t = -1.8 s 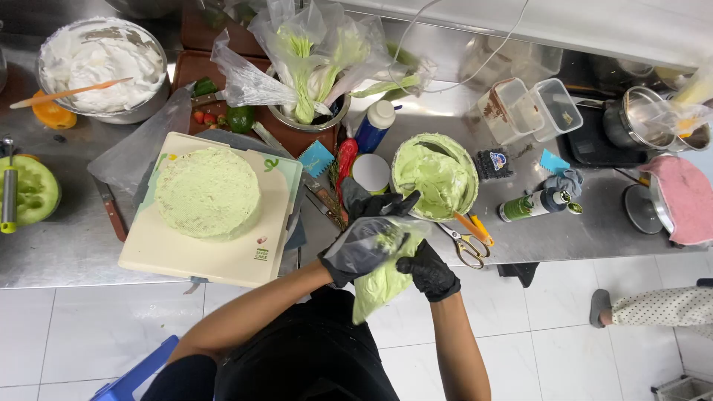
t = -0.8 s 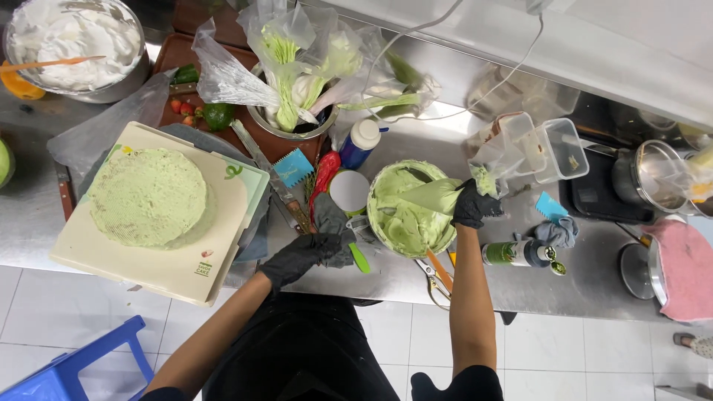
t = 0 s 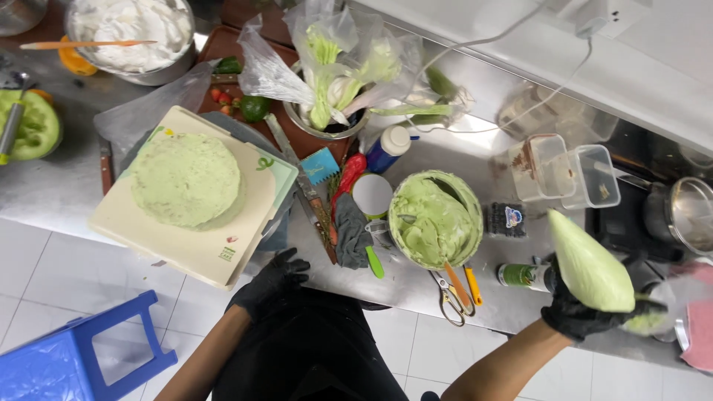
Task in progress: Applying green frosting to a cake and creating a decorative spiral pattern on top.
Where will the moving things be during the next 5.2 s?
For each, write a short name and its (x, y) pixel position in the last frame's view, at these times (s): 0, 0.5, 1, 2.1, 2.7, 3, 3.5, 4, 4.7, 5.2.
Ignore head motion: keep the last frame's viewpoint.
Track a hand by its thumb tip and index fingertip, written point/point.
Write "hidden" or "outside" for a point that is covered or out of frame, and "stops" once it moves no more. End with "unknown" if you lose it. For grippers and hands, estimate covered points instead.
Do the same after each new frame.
piping bag of green frosting: (593, 271) (401, 287) (288, 289) (288, 257) (312, 258) (312, 255) (316, 249) (309, 248) (318, 272) (284, 268)
green frosted cake on square turntable board: (188, 186) (165, 194) (162, 185) (199, 182) (207, 188) (203, 190) (192, 183) (214, 183) (222, 191) (222, 192)
left hand: (298, 273)/(303, 255) (220, 269)/(229, 262) (143, 231)/(158, 229) (114, 223)/(173, 229) (97, 214)/(155, 213) (108, 221)/(162, 223) (91, 214)/(155, 214) (101, 215)/(166, 226) (85, 201)/(142, 201) (155, 228)/(186, 226)
right hand: (669, 286)/(633, 251) (440, 271)/(436, 242) (317, 289)/(323, 262) (336, 248)/(329, 229) (363, 253)/(360, 249) (358, 249)/(360, 244) (360, 241)/(369, 234) (354, 235)/(362, 222) (359, 279)/(353, 241) (332, 260)/(315, 244)

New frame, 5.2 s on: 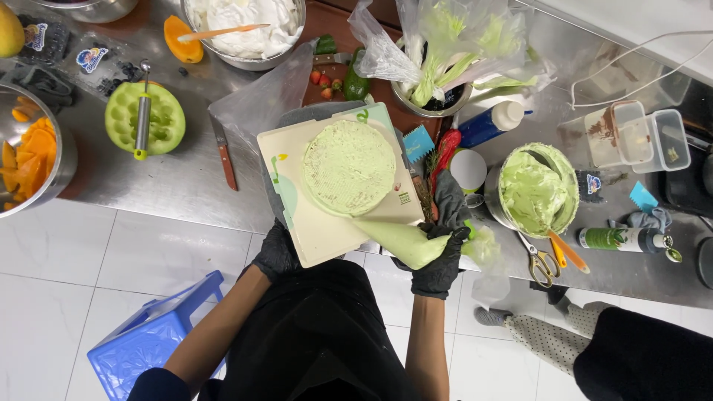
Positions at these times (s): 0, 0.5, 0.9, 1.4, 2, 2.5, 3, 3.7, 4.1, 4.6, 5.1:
piping bag of green frosting: (409, 243) (410, 238) (419, 228) (428, 228) (428, 228) (425, 226) (429, 247) (424, 224) (427, 222) (425, 216) (442, 223)
green frosted cake on square turntable board: (348, 173) (340, 173) (335, 167) (346, 168) (337, 175) (342, 164) (336, 163) (344, 162) (342, 171) (334, 167) (343, 163)
left hand: (288, 210)/(314, 207) (224, 196)/(269, 197) (226, 195)/(274, 189) (222, 187)/(278, 189) (219, 193)/(265, 186) (234, 191)/(279, 197) (263, 207)/(298, 208) (208, 195)/(256, 180) (219, 192)/(270, 187) (216, 201)/(261, 185) (224, 191)/(274, 192)
right hand: (464, 234)/(435, 219) (468, 225)/(452, 207) (475, 229)/(484, 242) (483, 229)/(492, 229) (483, 223)/(492, 223) (479, 219)/(488, 218) (472, 232)/(458, 212) (475, 206)/(471, 199) (479, 207)/(484, 200) (477, 198)/(477, 194) (505, 207)/(482, 209)

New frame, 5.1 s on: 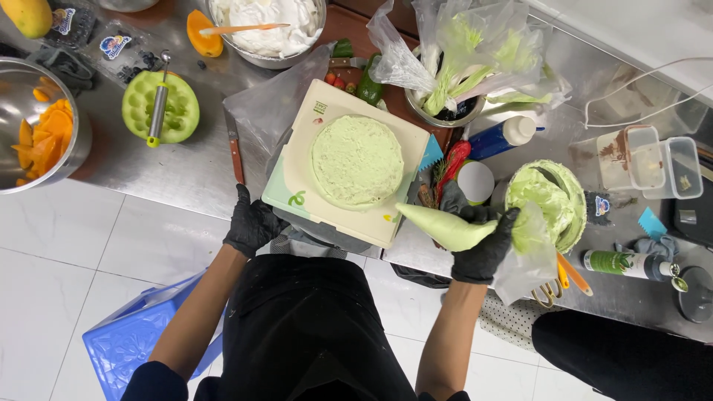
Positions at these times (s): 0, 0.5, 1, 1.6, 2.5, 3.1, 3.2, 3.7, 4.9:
piping bag of green frosting: (451, 229) (425, 242) (422, 221) (443, 212) (445, 197) (436, 212) (406, 220) (419, 219) (435, 174)
left hand: (237, 183)/(285, 187) (295, 215)/(321, 213) (274, 194)/(304, 193) (241, 183)/(286, 186) (232, 192)/(279, 185) (244, 188)/(289, 190) (257, 202)/(300, 203) (258, 193)/(300, 203) (251, 198)/(280, 212)
right hand: (516, 219)/(493, 219) (461, 229)/(456, 210) (478, 202)/(475, 201) (510, 193)/(489, 203) (503, 170)/(494, 170) (475, 198)/(466, 183) (433, 196)/(418, 197) (467, 202)/(437, 214) (475, 149)/(462, 147)

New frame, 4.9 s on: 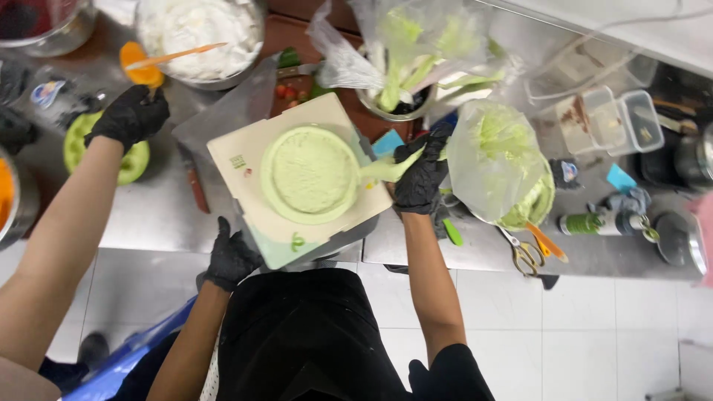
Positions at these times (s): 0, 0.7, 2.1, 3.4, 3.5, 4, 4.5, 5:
piping bag of green frosting: (399, 168) (519, 313) (529, 297) (429, 168) stops
green frosted cake on square turntable board: (309, 176) (266, 183) (266, 183) (304, 173) (310, 173) (310, 174) (303, 177) (322, 181)
long icing spatula with wooden handle: (398, 189) (398, 189) (398, 189) (398, 189) (393, 165) (409, 173) (444, 220) (526, 218)
left hand: (217, 219)/(249, 229) (268, 190)/(295, 206) (308, 279)/(322, 289) (336, 256)/(334, 248) (339, 256)/(335, 243) (313, 265)/(318, 256) (248, 248)/(254, 235) (270, 252)/(281, 252)
right hand: (435, 137)/(422, 137) (511, 312)/(494, 306) (497, 284)/(504, 284) (397, 173)/(399, 165) (382, 186)/(389, 171) (398, 186)/(393, 184) (450, 244)/(440, 240) (522, 223)/(522, 228)

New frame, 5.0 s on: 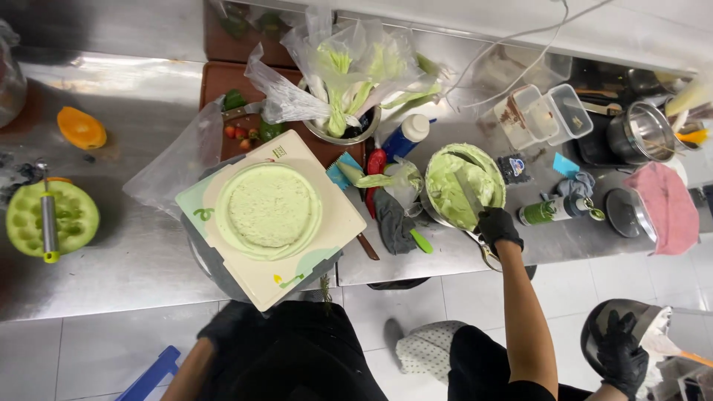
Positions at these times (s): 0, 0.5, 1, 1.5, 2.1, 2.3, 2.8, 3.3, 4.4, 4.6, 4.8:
green frosted cake on square turntable board: (270, 212) (270, 212) (270, 212) (278, 217) (254, 224) (264, 220) (270, 214) stops
long icing spatula with wooden handle: (477, 209) (464, 238) (320, 237) (302, 240) (332, 253) (325, 225) (325, 203) (330, 216) (325, 233) (298, 256) (303, 230)
left hand: (243, 292)/(254, 290) (358, 273)/(362, 280) (337, 272)/(345, 264) (244, 266)/(263, 260) (176, 263)/(217, 247) (211, 260)/(240, 252) (202, 250)/(243, 247) (198, 252)/(242, 249) (181, 251)/(224, 246) (185, 252)/(227, 243) (200, 254)/(240, 248)
right hand: (480, 214)/(481, 219) (473, 244)/(465, 246) (375, 267)/(370, 248) (373, 264)/(367, 253) (393, 265)/(382, 248) (385, 251)/(382, 236) (391, 226)/(384, 205) (393, 235)/(388, 217) (387, 259)/(383, 248) (373, 274)/(366, 265) (372, 255)/(359, 234)

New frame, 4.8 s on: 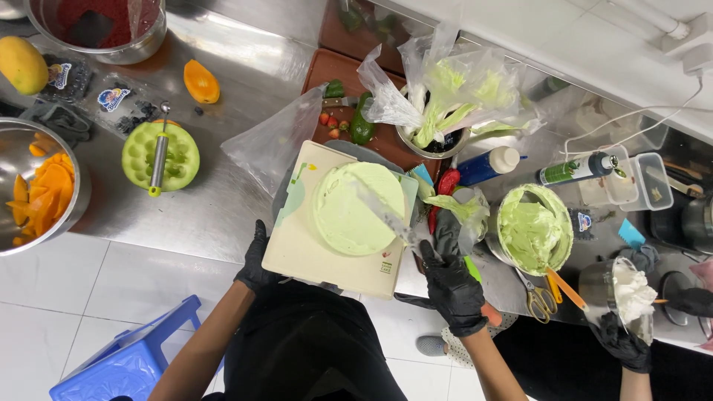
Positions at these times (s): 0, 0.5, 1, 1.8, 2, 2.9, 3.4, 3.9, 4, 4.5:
long icing spatula with wooden handle: (412, 242) (403, 251) (401, 261) (414, 244) (396, 271) (403, 250) (405, 242) (428, 228) (428, 224) (514, 270)
left hand: (260, 222)/(295, 227) (279, 235)/(301, 233) (254, 214)/(288, 220) (271, 232)/(290, 245) (269, 230)/(283, 246) (240, 213)/(281, 210) (243, 208)/(285, 210) (245, 210)/(284, 211) (257, 219)/(293, 223) (283, 230)/(299, 229)
right hand: (428, 273)/(422, 249) (416, 290)/(417, 279) (420, 296)/(421, 287) (424, 284)/(422, 273) (417, 302)/(416, 290) (426, 279)/(425, 268) (423, 276)/(419, 264) (444, 261)/(440, 249) (440, 257)/(437, 247) (497, 293)/(509, 282)

